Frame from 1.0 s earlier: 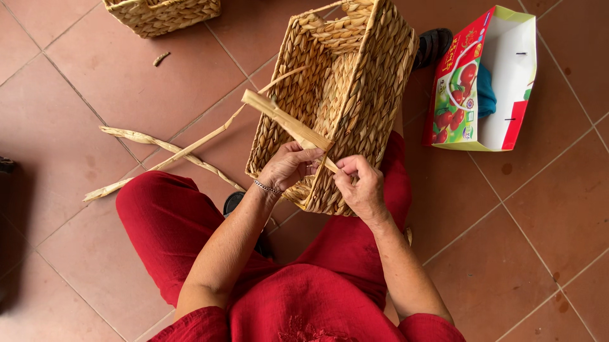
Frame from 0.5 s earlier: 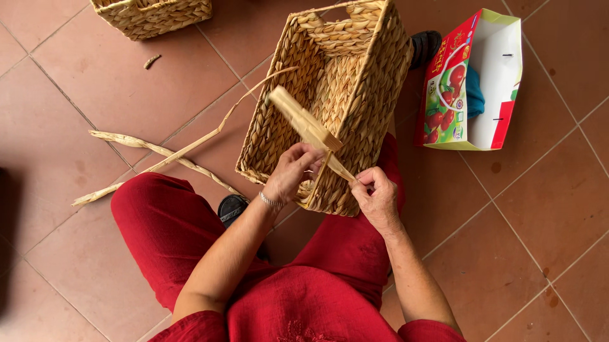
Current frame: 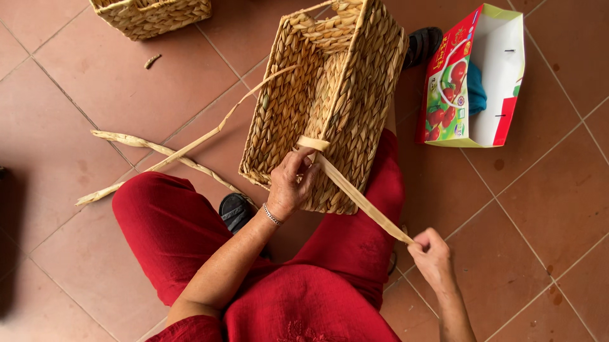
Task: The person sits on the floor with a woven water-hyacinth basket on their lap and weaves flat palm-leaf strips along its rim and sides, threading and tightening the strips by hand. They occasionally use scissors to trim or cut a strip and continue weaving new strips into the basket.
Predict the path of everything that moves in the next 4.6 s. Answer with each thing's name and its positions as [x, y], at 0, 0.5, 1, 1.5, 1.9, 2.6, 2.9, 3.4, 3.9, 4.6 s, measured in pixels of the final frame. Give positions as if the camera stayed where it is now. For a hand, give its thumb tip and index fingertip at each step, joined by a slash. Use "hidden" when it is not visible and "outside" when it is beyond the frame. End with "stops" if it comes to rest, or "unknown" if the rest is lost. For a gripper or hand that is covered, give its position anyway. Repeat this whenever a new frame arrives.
flat palm-leaf weaving strip: [358, 198] [360, 200] [356, 209] [359, 212] [354, 209] [281, 184] [234, 145] [233, 126] [226, 125] [272, 130]
left hand: [317, 165]/[311, 151] [313, 161]/[306, 146] [314, 166]/[309, 159] [312, 158]/[307, 157] [313, 161]/[312, 157] [299, 149]/[302, 154] [249, 126]/[252, 129] [189, 104]/[154, 90] [176, 97]/[185, 106] [310, 158]/[307, 148]
right hand: [415, 242]/[420, 245] [402, 227]/[408, 208] [330, 190]/[342, 200] [328, 189]/[337, 199] [338, 190]/[343, 208] [315, 150]/[312, 144] [313, 150]/[314, 148] [321, 161]/[312, 137] [322, 162]/[312, 139] [322, 162]/[324, 132]

